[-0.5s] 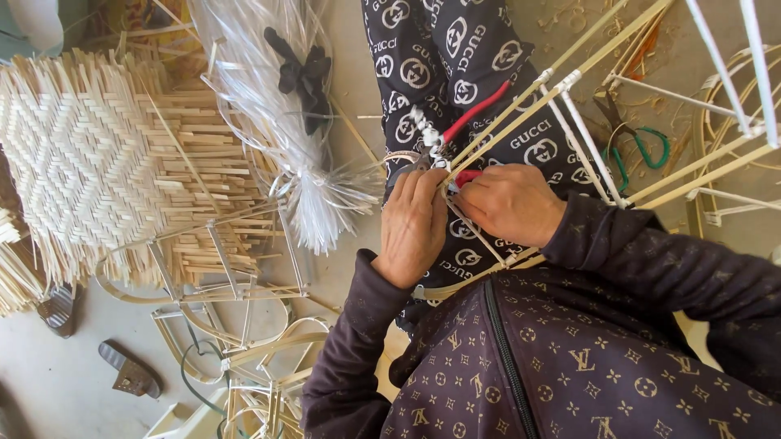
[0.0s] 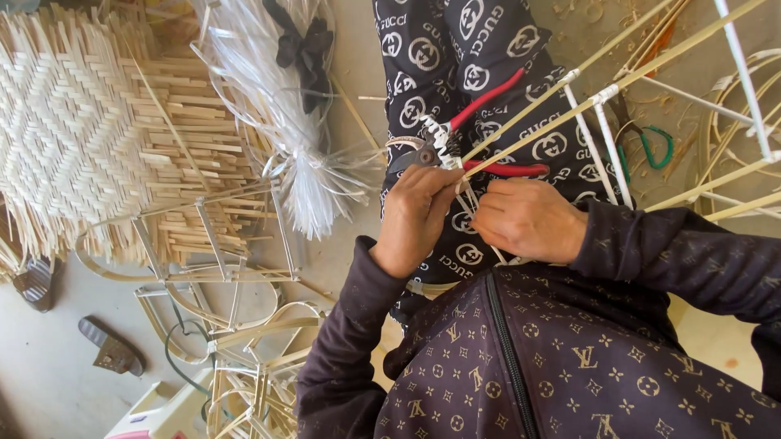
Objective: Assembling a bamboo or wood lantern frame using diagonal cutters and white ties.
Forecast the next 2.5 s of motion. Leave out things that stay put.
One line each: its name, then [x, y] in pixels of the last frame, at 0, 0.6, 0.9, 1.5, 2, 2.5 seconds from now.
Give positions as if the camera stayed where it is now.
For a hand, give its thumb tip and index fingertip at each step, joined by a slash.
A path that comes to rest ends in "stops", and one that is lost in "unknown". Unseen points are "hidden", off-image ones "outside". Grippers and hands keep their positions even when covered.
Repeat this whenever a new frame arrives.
bamboo lantern frame with white bindings: [605, 95] [606, 111] [638, 107] [606, 80] [636, 84] [639, 83]
white tie strip: [467, 201] [463, 209] [459, 158] [458, 146] [450, 140] [450, 123]
left hand: [453, 188]/[456, 175] [449, 202]/[458, 183] [473, 210]/[471, 186] [451, 189]/[452, 183] [468, 186]/[461, 179] [466, 185]/[471, 168]
right hand: [478, 233]/[488, 226] [465, 242]/[495, 245] [454, 134]/[475, 156] [460, 117]/[482, 144] [439, 106]/[466, 120] [446, 69]/[449, 100]

